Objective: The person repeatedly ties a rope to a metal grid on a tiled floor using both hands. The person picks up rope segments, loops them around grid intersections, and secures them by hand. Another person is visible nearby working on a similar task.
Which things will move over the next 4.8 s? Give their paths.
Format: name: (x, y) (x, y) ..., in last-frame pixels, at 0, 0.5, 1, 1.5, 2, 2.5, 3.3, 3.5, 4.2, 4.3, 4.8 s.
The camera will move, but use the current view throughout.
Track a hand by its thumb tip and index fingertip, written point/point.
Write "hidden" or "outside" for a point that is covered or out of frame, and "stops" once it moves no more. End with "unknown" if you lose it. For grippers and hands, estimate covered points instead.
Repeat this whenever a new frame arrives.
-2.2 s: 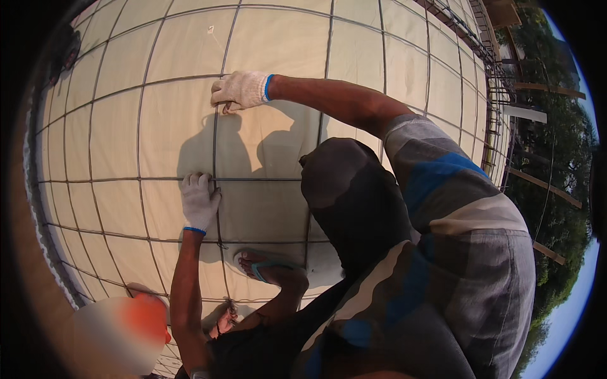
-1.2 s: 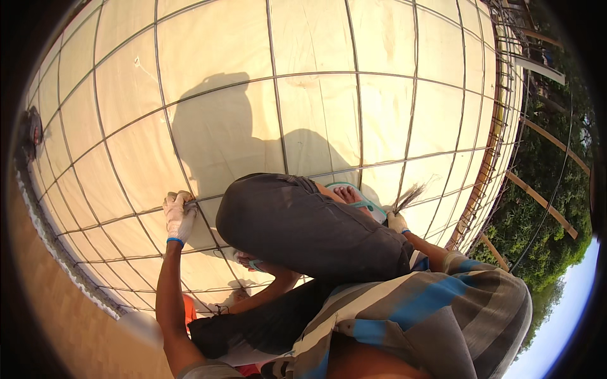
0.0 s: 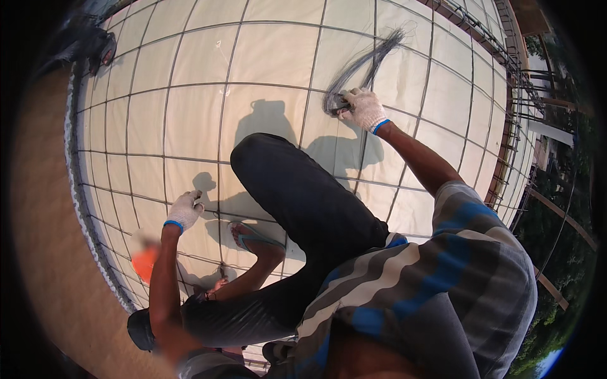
single thin tie wire: hidden hidden (203, 136) (188, 109) (202, 120) (197, 156) (247, 131) (250, 135) (221, 173) (221, 186) (250, 226)
left hand: (200, 206)/(198, 193) (155, 238)/(151, 226) (200, 128)/(230, 129) (177, 118)/(198, 102) (211, 151)/(229, 147) (127, 220)/(130, 208) (201, 221)/(220, 201) (171, 192)/(181, 162) (212, 180)/(218, 161) (197, 190)/(202, 170) (214, 218)/(237, 197)
right hand: (343, 112)/(347, 100) (347, 99)/(348, 98) (291, 256)/(288, 247) (245, 132)/(242, 95) (211, 54)/(196, 55) (307, 83)/(297, 88) (365, 23)/(353, 18) (359, 40)/(347, 35) (235, 185)/(231, 179) (245, 187)/(237, 184) (287, 253)/(280, 248)

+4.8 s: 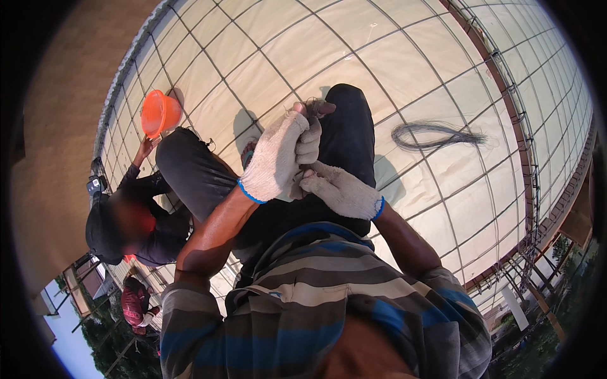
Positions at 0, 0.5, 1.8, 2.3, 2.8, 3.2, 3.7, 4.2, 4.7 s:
single thin tie wire: (308, 137) (245, 7) (301, 112) (297, 107) (299, 100) (305, 92) (305, 90) (302, 98) (297, 98)
left hand: (303, 105)/(326, 112) (210, 53)/(207, 47) (301, 97)/(300, 107) (296, 96)/(299, 101) (294, 92)/(294, 95) (303, 89)/(304, 95) (305, 88)/(304, 98) (300, 100)/(296, 100) (300, 103)/(301, 99)
right hand: (307, 181)/(299, 176) (381, 0)/outside (300, 125)/(300, 133) (296, 113)/(297, 118) (300, 108)/(304, 110) (307, 81)/(309, 80) (308, 103)/(308, 101) (303, 102)/(307, 100) (294, 97)/(307, 98)

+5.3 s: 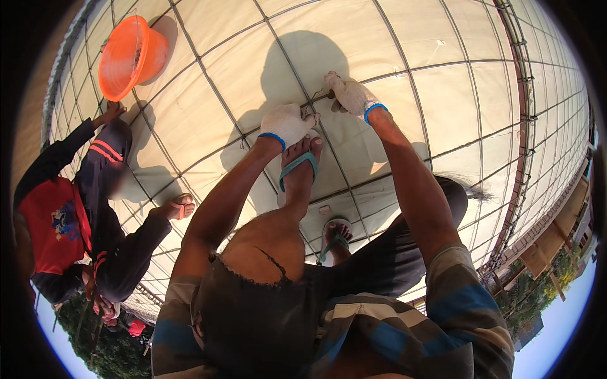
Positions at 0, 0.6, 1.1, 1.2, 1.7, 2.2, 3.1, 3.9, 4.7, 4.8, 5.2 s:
single thin tie wire: (316, 100) (314, 104) (303, 101) hidden hidden hidden hidden hidden hidden hidden hidden
left hand: (308, 117)/(298, 122) (313, 93)/(306, 99) (303, 98)/(294, 99) (342, 101)/(331, 97) (311, 97)/(302, 94) (448, 323)/(473, 298) (526, 221)/(515, 241) unknown
right hand: (330, 85)/(332, 103) (317, 118)/(322, 116) (299, 120)/(302, 104) (284, 136)/(288, 126) (418, 187)/(430, 182) (453, 178)/(454, 178) (491, 357)/(510, 345) unknown

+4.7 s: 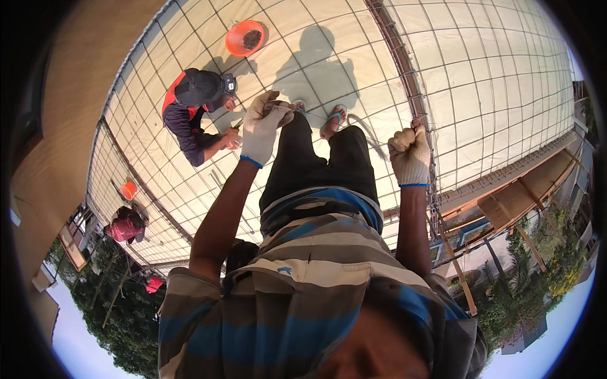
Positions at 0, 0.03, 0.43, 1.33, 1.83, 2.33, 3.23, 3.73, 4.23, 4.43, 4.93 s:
single thin tie wire: (349, 114) (348, 115) (309, 123) (232, 158) (295, 149) (300, 153) (304, 72) (304, 72) (301, 69) stops
left hand: (280, 107)/(280, 98) (277, 105)/(275, 96) (269, 115)/(285, 104) (188, 129)/(189, 128) (292, 137)/(299, 136) (304, 153)/(314, 156) (299, 73)/(297, 68) (298, 61)/(299, 65) stops
right hand: (422, 123)/(415, 122) (420, 125)/(413, 124) (336, 131)/(329, 132) (256, 172)/(255, 160) (282, 166)/(283, 157) (294, 156)/(295, 153) (309, 78)/(313, 75) (305, 80)/(301, 83) (300, 75)/(300, 74) (299, 72)/(299, 70) (305, 74)/(308, 74)

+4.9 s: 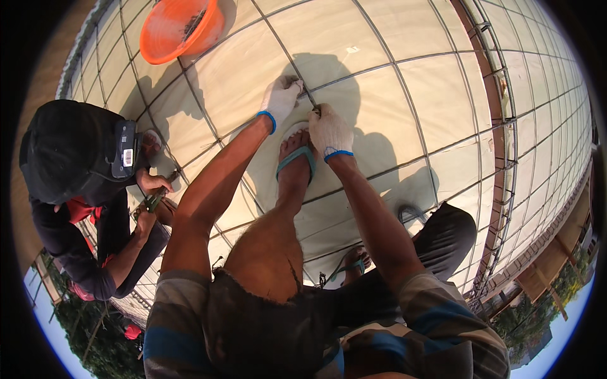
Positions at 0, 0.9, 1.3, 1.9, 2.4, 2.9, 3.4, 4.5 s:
single thin tie wire: (308, 96) (313, 87) (307, 83) (308, 77) (309, 89) (305, 97) stops
left hand: (303, 82)/(300, 84) (314, 82)/(312, 95) (308, 81)/(307, 91) (311, 82)/(309, 90) (309, 84)/(307, 94) (301, 98)/(300, 90) (297, 99)/(297, 84) (308, 101)/(295, 99)
right hand: (313, 114)/(318, 114) (325, 90)/(320, 86) (314, 82)/(319, 70) (308, 69)/(306, 62) (311, 98)/(311, 88) (304, 108)/(311, 108) (302, 100)/(310, 90) (299, 78)/(315, 93)

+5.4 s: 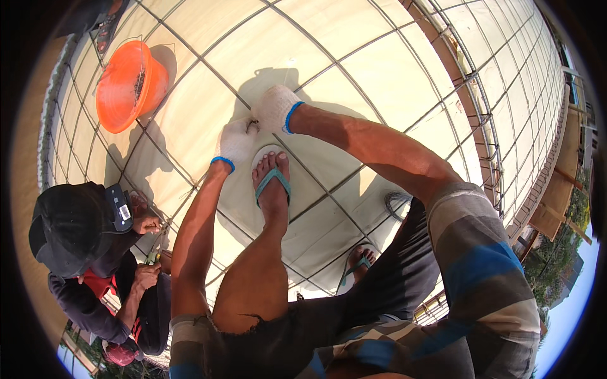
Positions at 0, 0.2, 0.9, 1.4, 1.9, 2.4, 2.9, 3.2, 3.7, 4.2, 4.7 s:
bundle of thin tie wires: (398, 206) (398, 206) (415, 210) (449, 242) (450, 246) (468, 254) (449, 271) stops
single thin tie wire: hidden hidden hidden hidden hidden hidden (521, 263) (538, 277) (566, 173) (508, 115) (503, 80)
left hand: (253, 125)/(251, 128) (253, 115)/(244, 114) (234, 190)/(239, 144) (450, 220)/(421, 205) (458, 213)/(456, 220) (462, 220)/(463, 228) (537, 236)/(516, 238) (541, 279)/(542, 258) (570, 178)/(560, 176) (512, 68)/(508, 53) (520, 13)/(514, 1)
right hand: (258, 124)/(263, 120) (258, 135)/(261, 133) (398, 222)/(403, 215) (446, 241)/(450, 234) (447, 264)/(453, 257) (480, 285)/(478, 280) (514, 294)/(523, 287) (535, 280)/(539, 271) (565, 182)/(552, 167) (520, 144)/(499, 125) (522, 133)/(495, 125)

